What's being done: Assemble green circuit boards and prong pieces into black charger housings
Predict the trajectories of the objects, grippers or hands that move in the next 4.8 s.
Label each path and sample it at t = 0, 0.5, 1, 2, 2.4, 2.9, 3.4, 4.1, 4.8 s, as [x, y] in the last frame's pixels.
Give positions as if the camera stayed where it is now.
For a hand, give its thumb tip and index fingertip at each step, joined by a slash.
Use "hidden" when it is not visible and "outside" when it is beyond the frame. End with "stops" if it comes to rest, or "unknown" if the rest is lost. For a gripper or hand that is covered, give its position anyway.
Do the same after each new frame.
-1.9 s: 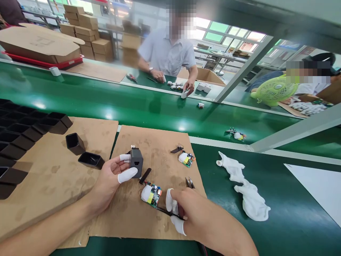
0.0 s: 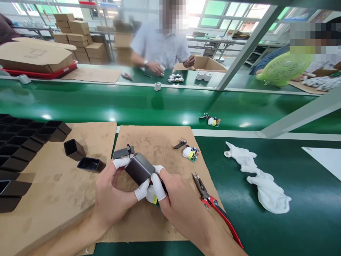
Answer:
black charger housing: [140, 169] [136, 170] [135, 168] [141, 167] [139, 168] [136, 169] [134, 170] [135, 164] [139, 169]
black tweezers: [163, 186] [161, 189] [160, 187] [169, 183] [165, 182] [163, 184] [163, 186] [166, 183] [175, 164]
left hand: [146, 179]/[133, 162] [144, 181]/[128, 166] [142, 180]/[127, 163] [147, 183]/[136, 164] [142, 176]/[132, 164] [140, 176]/[128, 163] [138, 178]/[127, 165] [143, 177]/[129, 158] [145, 173]/[138, 165]
right hand: [157, 176]/[160, 192] [150, 178]/[153, 192] [151, 177]/[153, 191] [160, 176]/[160, 192] [157, 173]/[158, 188] [155, 177]/[160, 192] [153, 179]/[156, 191] [156, 177]/[147, 182] [172, 161]/[163, 160]

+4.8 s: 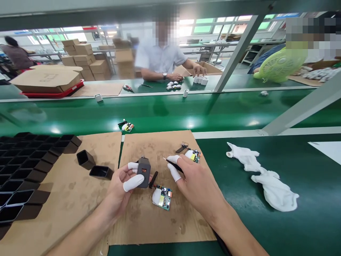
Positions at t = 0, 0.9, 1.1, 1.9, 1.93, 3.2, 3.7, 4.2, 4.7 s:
black tweezers: [176, 167] [173, 182] [170, 182] [166, 187] [166, 187] [173, 180] [178, 165] [178, 169] hidden
left hand: [148, 176]/[142, 169] [155, 184]/[142, 172] [154, 182]/[143, 170] [148, 182]/[139, 171] [148, 182]/[139, 171] [150, 179]/[137, 165] [146, 174]/[140, 162] [139, 169]/[142, 166] [149, 181]/[139, 164]
right hand: [174, 164]/[166, 164] [163, 177]/[161, 185] [163, 177]/[160, 176] [157, 181]/[158, 192] [157, 181]/[159, 192] [162, 176]/[153, 180] [175, 161]/[169, 160] [174, 163]/[170, 163] [158, 186]/[146, 168]

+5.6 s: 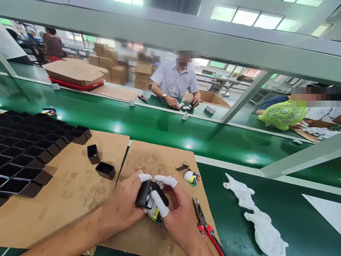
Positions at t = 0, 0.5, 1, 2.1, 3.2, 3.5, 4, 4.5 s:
black charger housing: [144, 194] [145, 196] [141, 188] [145, 204] [129, 238] [133, 220] [157, 225] [119, 182]
red-handled pliers: [205, 228] [205, 228] [205, 228] [205, 228] outside outside outside [227, 242]
green circuit board with prong piece: [150, 198] [151, 200] [148, 188] hidden [139, 244] [142, 229] [170, 236] [190, 199]
left hand: [137, 202]/[150, 185] [141, 200]/[149, 188] [142, 195]/[141, 188] [137, 180]/[155, 198] [121, 229]/[140, 217] [119, 221]/[136, 209] [140, 219]/[153, 216] [114, 178]/[117, 171]
right hand: [153, 190]/[152, 182] [156, 186]/[157, 184] [162, 191]/[159, 183] [194, 233]/[197, 224] outside outside outside [226, 249]/outside

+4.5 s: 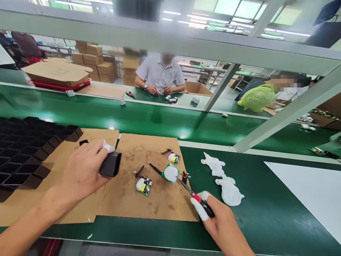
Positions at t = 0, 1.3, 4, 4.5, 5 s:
black charger housing: [110, 164] [133, 159] hidden hidden [142, 158]
red-handled pliers: [196, 197] [190, 222] hidden hidden hidden
green circuit board with prong piece: [171, 174] [161, 193] hidden hidden [156, 154]
left hand: [105, 162]/[108, 157] [139, 159]/[137, 158] unknown
right hand: [195, 202]/[202, 215] [185, 220]/[202, 242] unknown

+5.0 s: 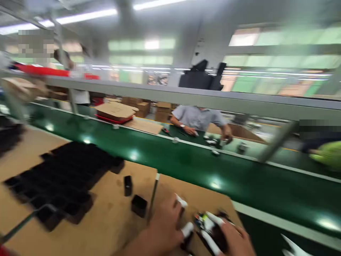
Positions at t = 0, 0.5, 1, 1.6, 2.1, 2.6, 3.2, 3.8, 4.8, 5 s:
black charger housing: [181, 219] [167, 225] [167, 225] [168, 227] [172, 225] [177, 224] [188, 217] [230, 224] [218, 220] [218, 220]
green circuit board with prong piece: [203, 223] [201, 234] [201, 235] [201, 235] [203, 233] [203, 233] [203, 233] [203, 233] hidden hidden
green circuit board with prong piece: hidden outside outside outside outside [303, 213] [248, 184] outside [248, 241] [246, 240]
left hand: [185, 224]/[184, 209] [165, 230]/[171, 216] [163, 230]/[168, 217] [166, 228]/[171, 215] [168, 234]/[175, 217] [172, 239]/[179, 212] [186, 229]/[190, 208] [221, 237]/[229, 210] [203, 217]/[232, 201] [204, 219]/[235, 202]
right hand: [195, 224]/[198, 216] [200, 251]/[201, 229] [200, 252]/[201, 231] [200, 250]/[200, 230] [239, 213]/[244, 210] [277, 208]/[288, 209] [250, 205]/[249, 180] outside/[298, 209] outside/[259, 212] outside/[257, 213]

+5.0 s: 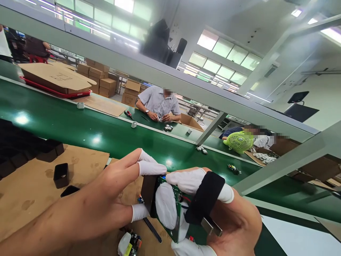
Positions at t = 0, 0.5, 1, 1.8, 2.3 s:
green circuit board with prong piece: [170, 206] [169, 205] [180, 211] [173, 211] [169, 211]
right hand: [162, 245]/[178, 188] [158, 239]/[177, 190] outside/[198, 178] unknown

